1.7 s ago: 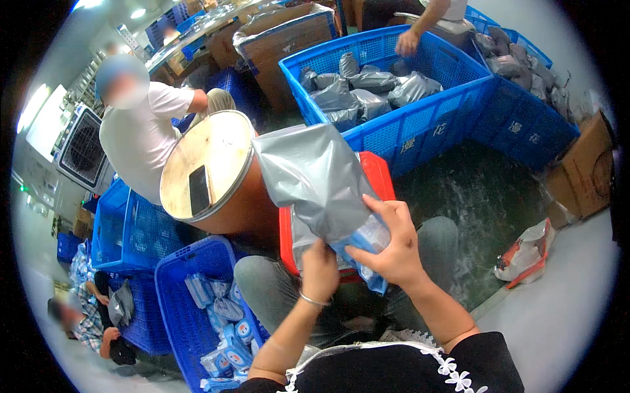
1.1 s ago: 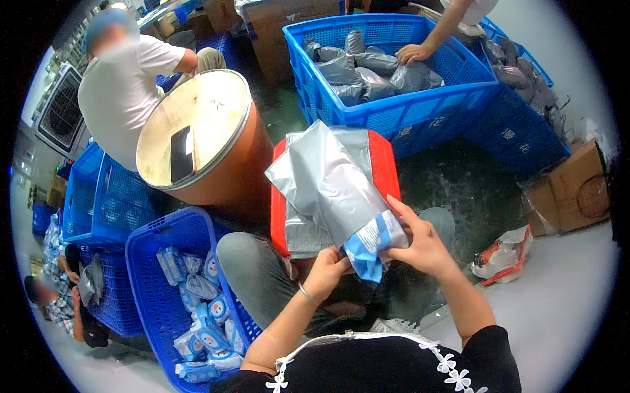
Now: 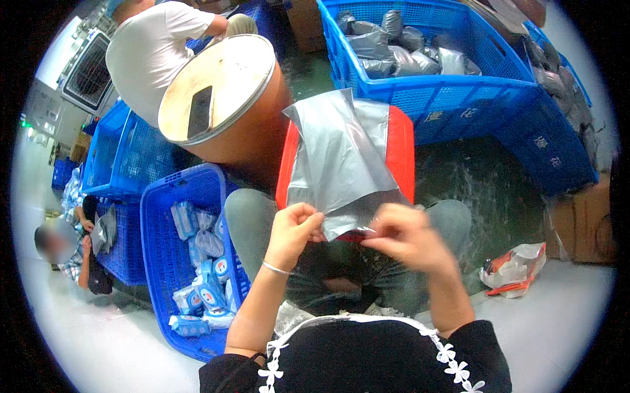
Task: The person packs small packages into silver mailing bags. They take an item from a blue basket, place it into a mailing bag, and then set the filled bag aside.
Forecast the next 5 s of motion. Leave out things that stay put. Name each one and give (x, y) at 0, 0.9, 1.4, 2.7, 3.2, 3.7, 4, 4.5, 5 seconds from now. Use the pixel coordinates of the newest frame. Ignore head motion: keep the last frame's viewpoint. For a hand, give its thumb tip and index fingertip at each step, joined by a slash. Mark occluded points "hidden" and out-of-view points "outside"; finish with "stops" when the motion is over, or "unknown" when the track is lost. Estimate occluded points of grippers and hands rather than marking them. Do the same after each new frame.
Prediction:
silver mailing bag: (340, 162) (341, 136) (331, 136) hidden hidden hidden hidden hidden hidden
blue and white wipes pack: (211, 294) (211, 294) (211, 294) (211, 294) (206, 269) (197, 273) (132, 253) (450, 237) (470, 217)
left hand: (327, 211)/(324, 217) (320, 176)/(316, 187) (313, 166)/(302, 148) (340, 184)/(328, 163) (223, 272)/(202, 270) (225, 277)/(207, 268) (191, 255)/(156, 217) (361, 178)/(367, 128) (359, 180)/(345, 143)
right hand: (385, 238)/(393, 229) (382, 158)/(384, 164) (358, 132)/(358, 123) (360, 158)/(359, 132) (370, 153)/(371, 129) (375, 142)/(385, 113) (274, 263)/(256, 175) (476, 251)/(455, 214) (497, 225)/(482, 199)

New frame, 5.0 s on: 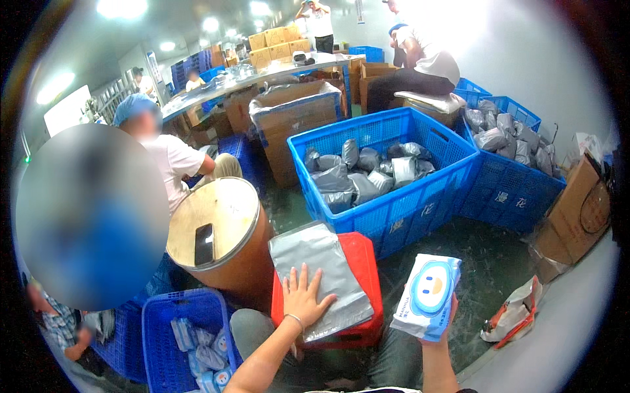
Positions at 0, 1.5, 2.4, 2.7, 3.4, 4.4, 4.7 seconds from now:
blue and white wipes pack: (428, 297) (429, 293) (333, 302) (334, 302) (339, 317) (338, 320) hidden
silver mailing bag: (319, 278) (315, 276) (306, 257) (305, 259) (298, 260) (318, 272) (312, 275)
left hand: (334, 296)/(318, 270) (331, 297)/(325, 287) (300, 284)/(300, 277) (299, 294)/(295, 291) (310, 298)/(297, 281) (340, 331)/(345, 324) (339, 329)/(345, 318)
right hand: (456, 293)/(437, 279) (447, 298)/(435, 282) (335, 319)/(324, 284) (332, 315)/(332, 274) (328, 311)/(337, 273) (349, 329)/(358, 284) (336, 298)/(348, 266)

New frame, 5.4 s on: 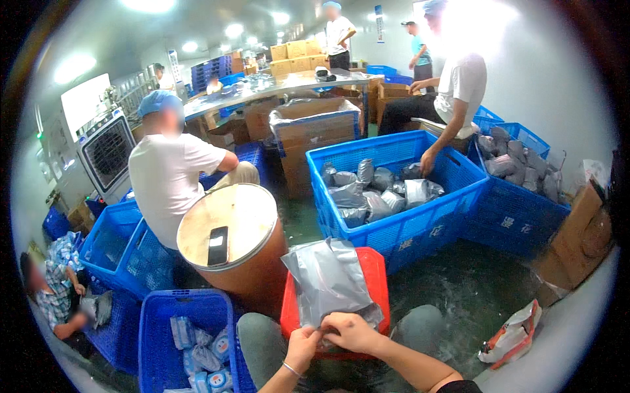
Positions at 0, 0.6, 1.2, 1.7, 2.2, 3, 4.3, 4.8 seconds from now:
silver mailing bag: (330, 283) (331, 286) (335, 291) (328, 285) (324, 276) (311, 276) hidden hidden
left hand: (321, 330)/(326, 333) (318, 332)/(326, 339) (324, 337)/(326, 339) (318, 328)/(318, 325) (309, 297)/(308, 298) (308, 301)/(300, 288) (233, 312)/(224, 302) (219, 371)/(197, 370)
right hand: (329, 334)/(328, 325) (328, 343)/(329, 337) (508, 280)/(514, 279) (371, 299)/(358, 298) (345, 270)/(352, 276) (323, 288)/(330, 261) (335, 306)/(333, 287) (349, 298)/(344, 283)

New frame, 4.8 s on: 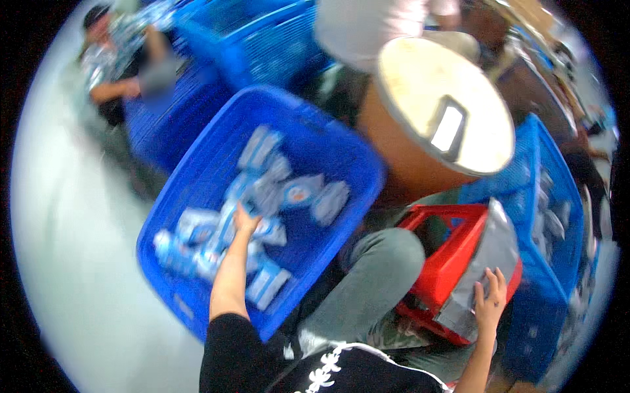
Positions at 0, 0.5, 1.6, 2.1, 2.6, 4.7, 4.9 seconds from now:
blue and white wipes pack: (266, 195) hidden (497, 300) (510, 308) (536, 325) (479, 320) (487, 322)
silver mailing bag: (482, 270) (482, 270) (482, 270) (482, 270) (476, 268) (494, 248) (503, 260)
left hand: (252, 218)/(227, 204) (259, 168)/(232, 162) (519, 340)/(548, 284) (535, 321)/(544, 266) (454, 282)/(469, 255) (458, 298)/(460, 290) (447, 314)/(450, 309)
right hand: (474, 282)/(483, 266) (463, 283)/(476, 269) (502, 331)/(509, 282) (526, 326)/(521, 295) (534, 330)/(537, 307) (478, 330)/(510, 305) (490, 321)/(526, 301)

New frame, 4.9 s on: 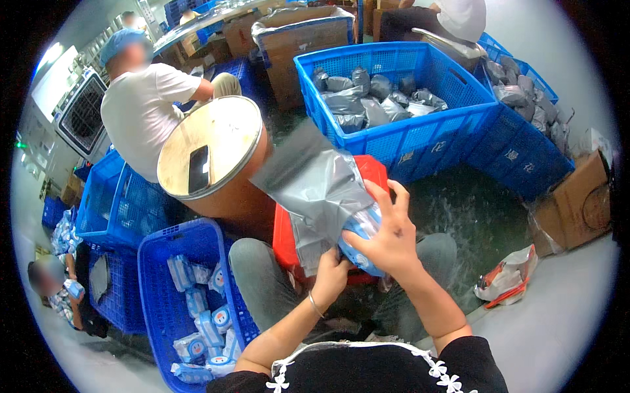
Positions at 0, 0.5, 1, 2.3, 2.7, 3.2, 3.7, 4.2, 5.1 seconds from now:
blue and white wipes pack: (364, 236) (358, 249) (352, 235) hidden hidden hidden hidden hidden hidden
silver mailing bag: (313, 187) (324, 199) (326, 198) (332, 199) (331, 202) (330, 205) (334, 207) (322, 187) (323, 186)
left hand: (350, 259)/(352, 253) (352, 263)/(357, 254) (352, 265)/(360, 255) (321, 255)/(326, 263) (321, 256)/(328, 265) (319, 260)/(324, 268) (309, 263)/(317, 252) (313, 227)/(304, 233) (315, 208)/(310, 202)
right hand: (352, 235)/(371, 185) (377, 271)/(370, 223) (362, 230)/(377, 195) (335, 262)/(336, 253) (327, 273)/(330, 263) (452, 214)/(450, 222) (396, 226)/(378, 215) (360, 207)/(361, 204) (346, 175)/(349, 177)

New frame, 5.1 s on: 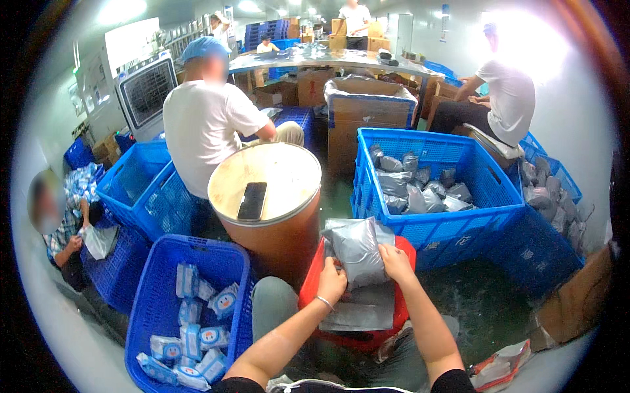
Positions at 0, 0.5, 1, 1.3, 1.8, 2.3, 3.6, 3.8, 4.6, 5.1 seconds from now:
silver mailing bag: (356, 252) (377, 244) (559, 221) (439, 160) hidden hidden hidden hidden hidden hidden
blue and white wipes pack: (191, 341) (191, 341) (191, 341) (191, 341) (191, 341) (192, 330) (392, 276) (389, 269) (390, 274) (376, 291)
silver mailing bag: (360, 309) (360, 309) (360, 309) (360, 309) (360, 309) (360, 309) (360, 309) (357, 277) (340, 252) (352, 249)
left hand: (342, 269)/(338, 263) (347, 267)/(342, 266) (362, 298)/(359, 286) (319, 300)/(313, 273) (206, 353)/(192, 347) (206, 338)/(183, 327) (343, 279)/(347, 256) (340, 294)/(348, 266) (348, 280)/(347, 276) (330, 284)/(328, 281)
right hand: (378, 248)/(379, 250) (379, 271)/(409, 225) (512, 207)/(541, 203) (408, 264)/(415, 236) (386, 264)/(385, 248) (415, 272)/(420, 261) (387, 284)/(404, 252) (381, 293)/(395, 251) (397, 309)/(397, 272) (373, 312)/(376, 280)

